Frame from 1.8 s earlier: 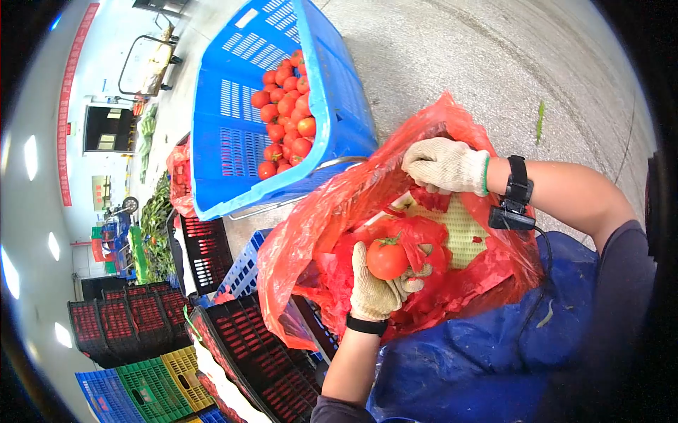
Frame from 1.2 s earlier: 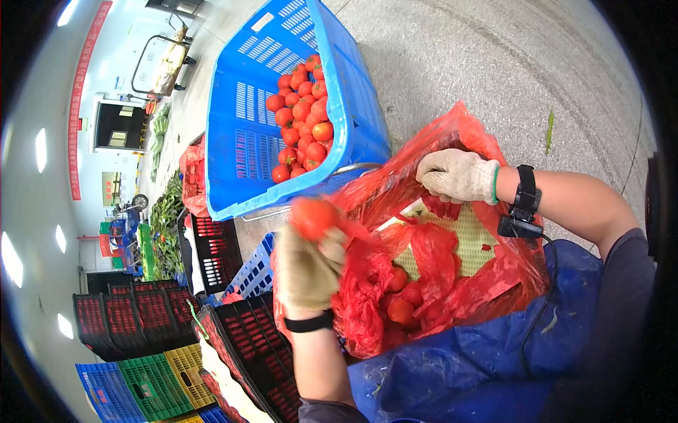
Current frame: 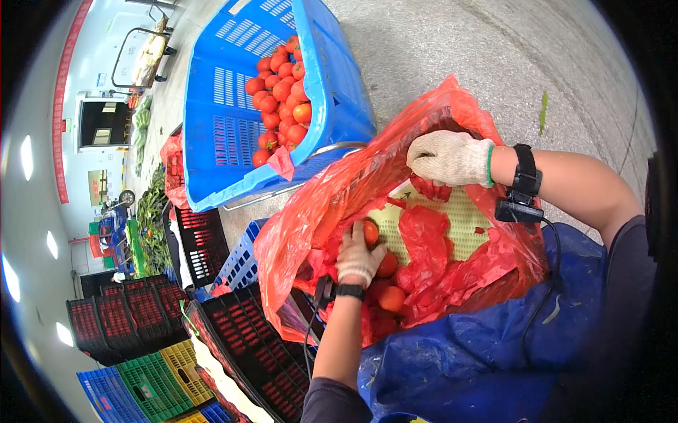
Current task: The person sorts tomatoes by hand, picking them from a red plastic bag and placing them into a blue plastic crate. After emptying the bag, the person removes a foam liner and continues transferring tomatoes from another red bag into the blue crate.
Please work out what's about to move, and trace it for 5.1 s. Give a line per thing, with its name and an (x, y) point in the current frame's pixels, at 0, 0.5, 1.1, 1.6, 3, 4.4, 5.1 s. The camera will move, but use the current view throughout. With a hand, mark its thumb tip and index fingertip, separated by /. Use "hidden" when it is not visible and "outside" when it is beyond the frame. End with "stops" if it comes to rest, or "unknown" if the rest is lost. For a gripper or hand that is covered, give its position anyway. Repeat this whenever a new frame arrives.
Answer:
red tomato: (368, 232) (397, 243) (389, 238) (275, 197) hidden hidden hidden
red tomato: (386, 264) (389, 266) (393, 268) (289, 254) hidden hidden hidden
thin red wrapping sheet: (424, 238) (424, 238) (424, 238) (424, 238) (374, 227) (443, 221) (425, 225)
left hand: (384, 248)/(362, 222) (412, 251)/(387, 225) (399, 242)/(387, 226) (237, 204)/(292, 180) (399, 254)/(390, 244) (416, 252)/(419, 253) (404, 242)/(402, 237)
right hand: (416, 166)/(417, 168) (419, 172)/(419, 171) (419, 173)/(422, 173) (421, 176)/(424, 176) stops

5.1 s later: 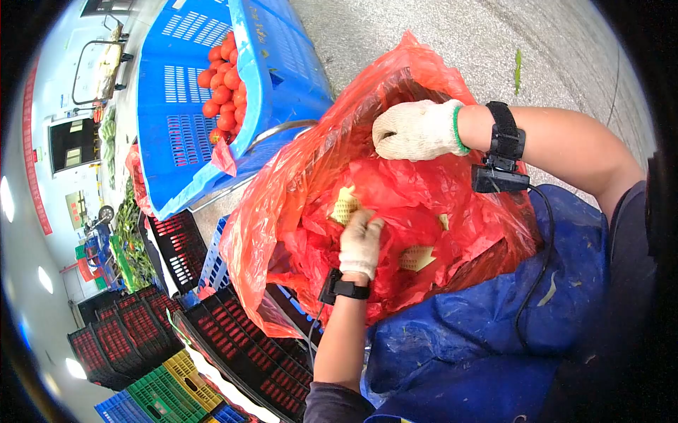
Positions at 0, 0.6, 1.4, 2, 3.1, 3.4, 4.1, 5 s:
red tomato: (368, 277) (368, 277) (368, 277) (368, 277) (295, 269) (284, 271) (122, 227) hidden
red tomato: hidden hidden (429, 258) hidden (387, 234) (180, 150) hidden hidden
orange-red tomato: hidden hidden hidden hidden hidden (348, 291) (348, 291) (335, 284)
thin red wrapping sheet: (397, 201) (403, 195) (407, 182) (387, 197) (407, 261) (307, 242) (434, 232) (398, 151)
thin red wrapping sheet: hidden hidden hidden hidden hidden hidden (307, 289) (337, 247)
left hand: (377, 221)/(375, 215) (431, 241)/(417, 218) (321, 212)/(346, 193) (413, 241)/(411, 235) (268, 263)/(315, 237) (262, 264)/(297, 238) (155, 216)/(169, 188) (386, 258)/(367, 247)
right hand: (385, 151)/(391, 152) (386, 152)/(391, 151) (386, 154)/(391, 152) (386, 152)/(389, 151) (391, 247)/(384, 223) (231, 70)/(228, 155) (351, 183)/(368, 190) (434, 190)/(433, 179)

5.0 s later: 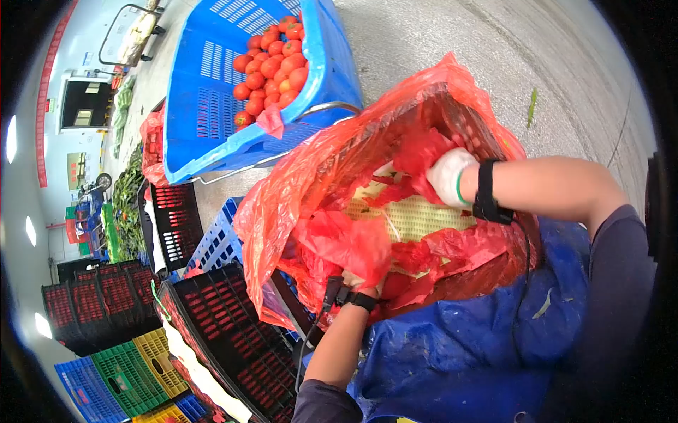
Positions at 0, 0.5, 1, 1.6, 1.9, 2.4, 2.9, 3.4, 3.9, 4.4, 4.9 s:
red tomato: hidden hidden hidden (390, 238) (414, 208) (278, 86) hidden hidden hidden hidden hidden
red tomato: hidden hidden hidden hidden hidden (417, 265) (423, 255) (399, 207) (276, 56) hidden hidden
thin red wrapping sheet: (347, 241) (371, 211) (371, 211) (371, 211) (371, 211) hidden hidden hidden hidden hidden hidden
thin red wrapping sheet: hidden hidden (409, 281) (382, 264) (405, 267) hidden hidden hidden hidden hidden hidden
left hand: (390, 261)/(373, 248) (307, 229)/(363, 226) (400, 262)/(393, 252) (360, 245)/(359, 231) (385, 267)/(387, 256) (365, 245)/(358, 217) (425, 267)/(417, 241) (361, 230)/(364, 223) (434, 260)/(427, 237) (338, 219)/(312, 206) (362, 222)/(338, 198)
right hand: (448, 198)/(447, 189) (435, 202)/(436, 196) (430, 207)/(431, 199) (392, 216)/(402, 223) (389, 189)/(395, 205) (313, 54)/(310, 122) (371, 147)/(381, 164) (359, 189)/(369, 205) (337, 178)/(349, 193) (380, 180)/(394, 188) (398, 184)/(410, 191)

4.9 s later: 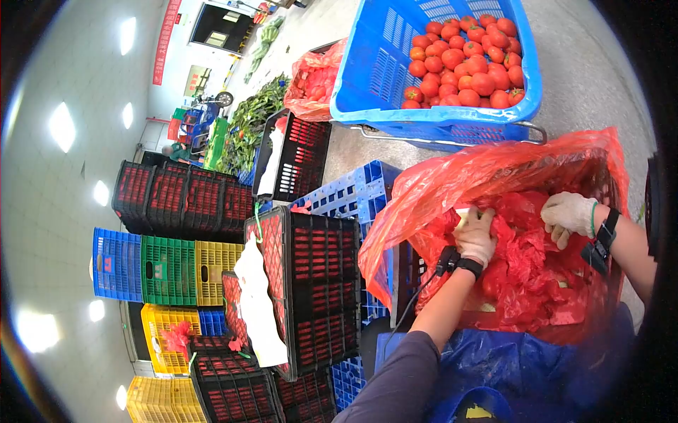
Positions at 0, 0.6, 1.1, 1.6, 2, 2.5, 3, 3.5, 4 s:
red tomato: hidden hidden hidden (556, 225) (552, 168) hidden hidden hidden hidden
red tomato: hidden hidden hidden hidden hidden hidden (538, 244) (542, 257) (480, 40)
thin red wrapping sheet: hidden (509, 233) (513, 235) (464, 211) hidden hidden hidden hidden hidden
thin red wrapping sheet: hidden hidden hidden hidden hidden (516, 251) (520, 247) (488, 244) (508, 222)
left hand: (491, 237)/(482, 206) (499, 218)/(516, 225) (491, 217)/(520, 223) (479, 233)/(451, 224) (503, 295)/(502, 263) (483, 236)/(494, 235) (487, 240)/(504, 236) (453, 227)/(481, 220) (503, 255)/(502, 258)
right hand: (547, 217)/(550, 228) (542, 230)/(541, 215) (537, 224)/(539, 213) (544, 195)/(535, 210) (560, 142)/(545, 190) (525, 223)/(511, 217) (543, 199)/(520, 225) (538, 215)/(523, 236) (524, 213)/(528, 226)

